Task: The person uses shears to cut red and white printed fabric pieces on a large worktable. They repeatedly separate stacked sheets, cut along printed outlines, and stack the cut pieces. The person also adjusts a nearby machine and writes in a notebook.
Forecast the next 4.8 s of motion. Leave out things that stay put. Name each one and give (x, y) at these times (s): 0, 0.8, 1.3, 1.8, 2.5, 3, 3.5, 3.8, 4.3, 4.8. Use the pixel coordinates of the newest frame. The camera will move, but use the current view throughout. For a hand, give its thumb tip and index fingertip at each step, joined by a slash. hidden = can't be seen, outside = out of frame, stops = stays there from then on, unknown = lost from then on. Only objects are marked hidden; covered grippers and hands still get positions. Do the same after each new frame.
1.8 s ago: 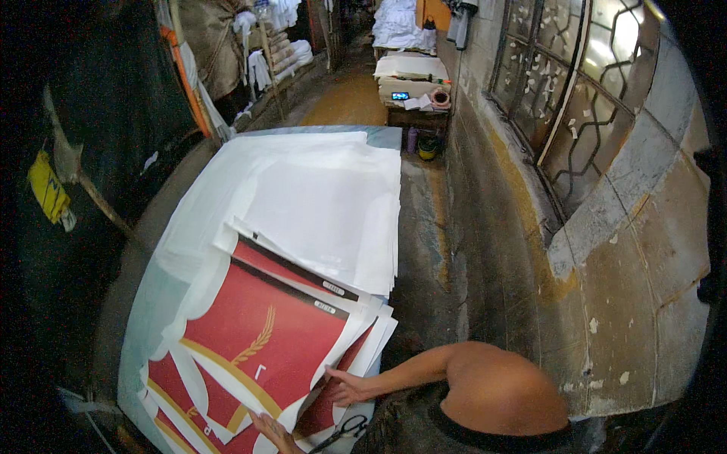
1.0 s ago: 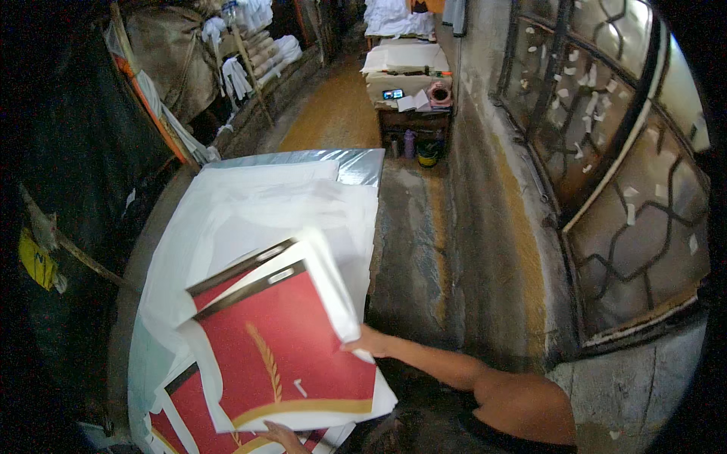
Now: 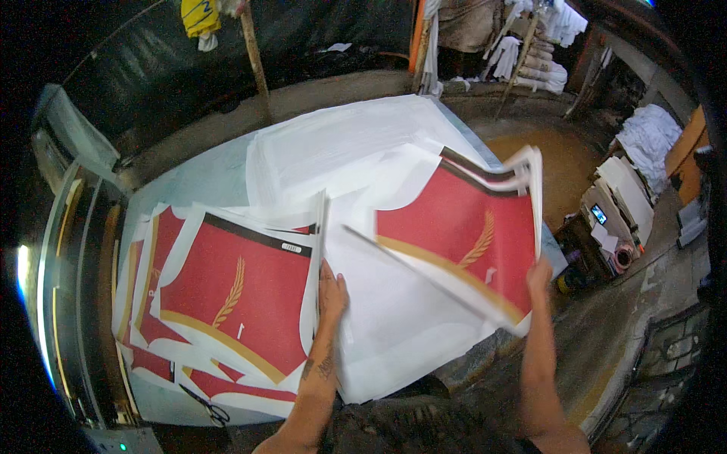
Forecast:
red jersey print sheets numbered 7: (463, 238) (485, 233) (464, 270) (415, 272) (436, 277) (426, 274) (425, 278) (418, 281) (395, 276) (395, 276)
red jersey print sheets numbered 1: (235, 295) (235, 295) (235, 295) (235, 295) (235, 295) (235, 295) (235, 295) (235, 295) (236, 302) (158, 325)
left hand: (339, 276)/(322, 259) (450, 312)/(479, 311) (366, 327)/(367, 322) (355, 363)/(343, 358) (337, 360)/(330, 356) (345, 357)/(336, 349) (349, 359)/(322, 358) (349, 358)/(325, 348) (268, 364)/(254, 370) (260, 351)/(246, 346)
right hand: (533, 263)/(538, 257) (487, 288)/(487, 266) (459, 340)/(455, 324) (461, 330)/(448, 318) (464, 337)/(462, 321) (474, 339)/(466, 320) (483, 328)/(479, 306) (472, 341)/(471, 312) (369, 364)/(363, 354) (289, 364)/(301, 352)

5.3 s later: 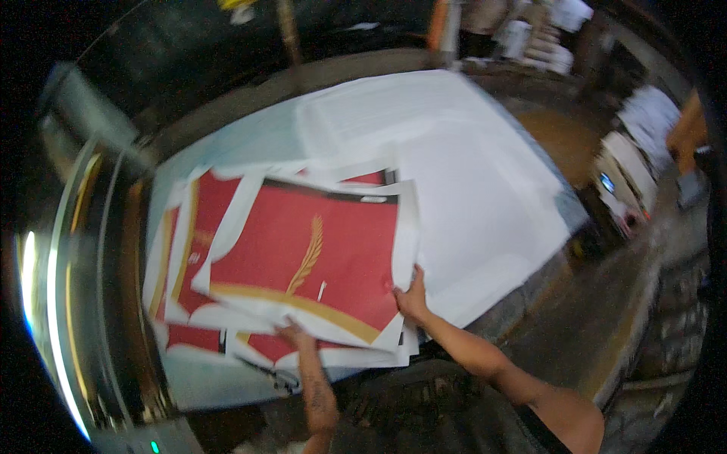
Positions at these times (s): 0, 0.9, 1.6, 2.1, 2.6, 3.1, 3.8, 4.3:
red jersey print sheets numbered 1: (312, 255) (379, 258) (472, 143) (532, 164) (497, 177) (487, 191) (483, 198) (294, 203)
red jersey print sheets numbered 4: hidden hidden hidden hidden (331, 229) (331, 229) (331, 229) (321, 240)
left hand: (288, 315)/(276, 320) (332, 251)/(308, 242) (402, 194)/(379, 185) (407, 192)/(426, 178) (439, 251)/(419, 244) (404, 273)/(389, 262) (411, 281)/(398, 274) (351, 309)/(331, 306)
right hand: (395, 287)/(414, 265) (432, 265)/(435, 259) (511, 97)/(511, 97) (509, 221)/(507, 209) (504, 256)/(496, 242) (491, 264)/(480, 250) (488, 277)/(482, 256) (450, 276)/(447, 265)

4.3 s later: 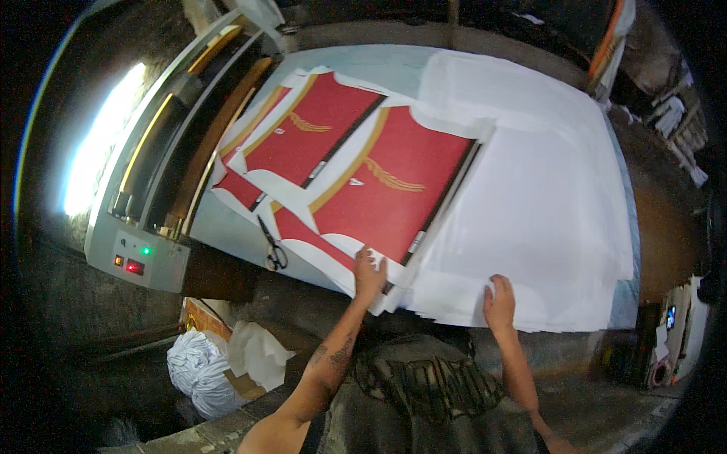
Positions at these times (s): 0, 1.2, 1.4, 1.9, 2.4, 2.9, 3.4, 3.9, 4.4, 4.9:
red jersey print sheets numbered 5: (309, 128) (308, 128) (298, 131) (298, 130) (299, 130) (299, 128) (295, 123) (297, 122) (299, 123) (300, 128)
red jersey print sheets numbered 4: (395, 184) (387, 180) (381, 175) (385, 176) (392, 178) (394, 180) (401, 183) stops
black-handled shears: (273, 247) (280, 247) (287, 258) (280, 247) (282, 222) (285, 226) (322, 165) (358, 114) (342, 142) (346, 189)
left hand: (383, 259)/(368, 245) (290, 191)/(295, 196) (289, 193)/(285, 195) (294, 193)/(304, 211) (309, 207)/(309, 206) (306, 211)/(308, 209) (294, 204)/(294, 206) (285, 217)/(288, 216) (287, 211)/(289, 212) (297, 219)/(302, 221)
right hand: (485, 291)/(491, 280) (286, 268)/(294, 258) (294, 279)/(304, 268) (280, 263)/(281, 277) (286, 226)/(278, 244) (283, 231)/(279, 246) (319, 168)/(314, 188) (357, 109)/(355, 127) (333, 158)/(345, 163) (346, 215)/(356, 208)

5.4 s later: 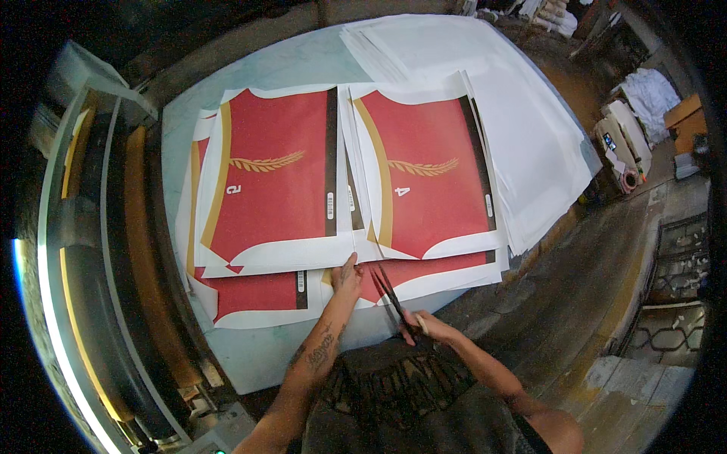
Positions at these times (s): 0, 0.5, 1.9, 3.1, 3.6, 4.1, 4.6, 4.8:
black-handled shears: (396, 304) (375, 281) (347, 86) (387, 317) stops
left hand: (355, 254)/(350, 252) (355, 257)/(345, 251) (347, 290)/(341, 285) (367, 248)/(357, 224) (336, 254)/(344, 249) (237, 249)/(241, 258) (249, 268)/(240, 265) (245, 283)/(239, 274)
right hand: (403, 310)/(401, 330) (373, 283)/(374, 303) (343, 90)/(346, 106) (409, 299)/(409, 297) (433, 266)/(433, 270) (356, 226)/(384, 216) (335, 243)/(332, 253) (330, 228)/(334, 223)

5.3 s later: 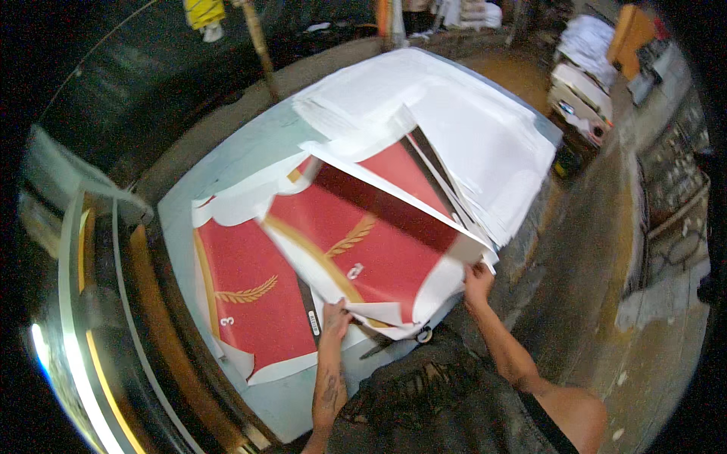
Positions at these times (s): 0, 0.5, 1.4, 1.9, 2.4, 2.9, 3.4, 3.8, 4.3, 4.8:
red jersey print sheets numbered 5: (363, 241) (411, 209) (397, 213) (398, 206) (399, 204) (413, 216) (439, 203) (443, 195) (453, 152) (463, 122)
left hand: (342, 301)/(339, 290) (387, 266)/(374, 239) (364, 276)/(340, 268) (371, 279)/(349, 267) (373, 279)/(349, 261) (382, 262)/(362, 256) (379, 235)/(365, 236) (387, 245)/(365, 246) (444, 215)/(425, 206) (453, 222)/(432, 209)
right hand: (465, 265)/(468, 262) (470, 276)/(470, 277) (472, 261)/(471, 261) (468, 254)/(463, 260) (439, 272)/(429, 287) (471, 250)/(473, 248) (492, 239)/(492, 236) (505, 220)/(500, 219) (526, 151)/(529, 150) (512, 102)/(509, 93)

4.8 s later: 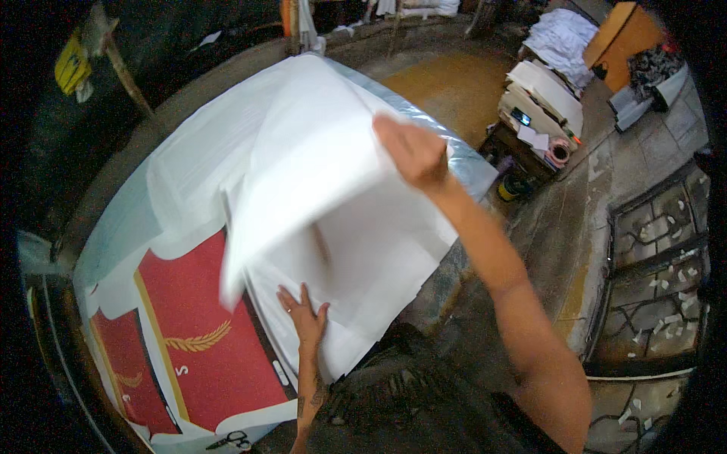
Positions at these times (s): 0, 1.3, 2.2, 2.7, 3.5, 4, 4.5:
red jersey print sheets numbered 5: (312, 182) (395, 195) (344, 214) (340, 213) (342, 213) (336, 218) (340, 227)
left hand: (327, 304)/(300, 287) (336, 219)/(313, 224) (293, 276)/(274, 292) (305, 278)/(281, 295) (345, 279)/(324, 282) (341, 319)/(331, 322) (361, 305)/(342, 310)
right hand: (392, 140)/(382, 126) (458, 259)/(449, 246) (425, 247)/(407, 239) (413, 255)/(393, 247) (421, 266)/(400, 244) (416, 234)/(403, 227) (417, 250)/(408, 248)

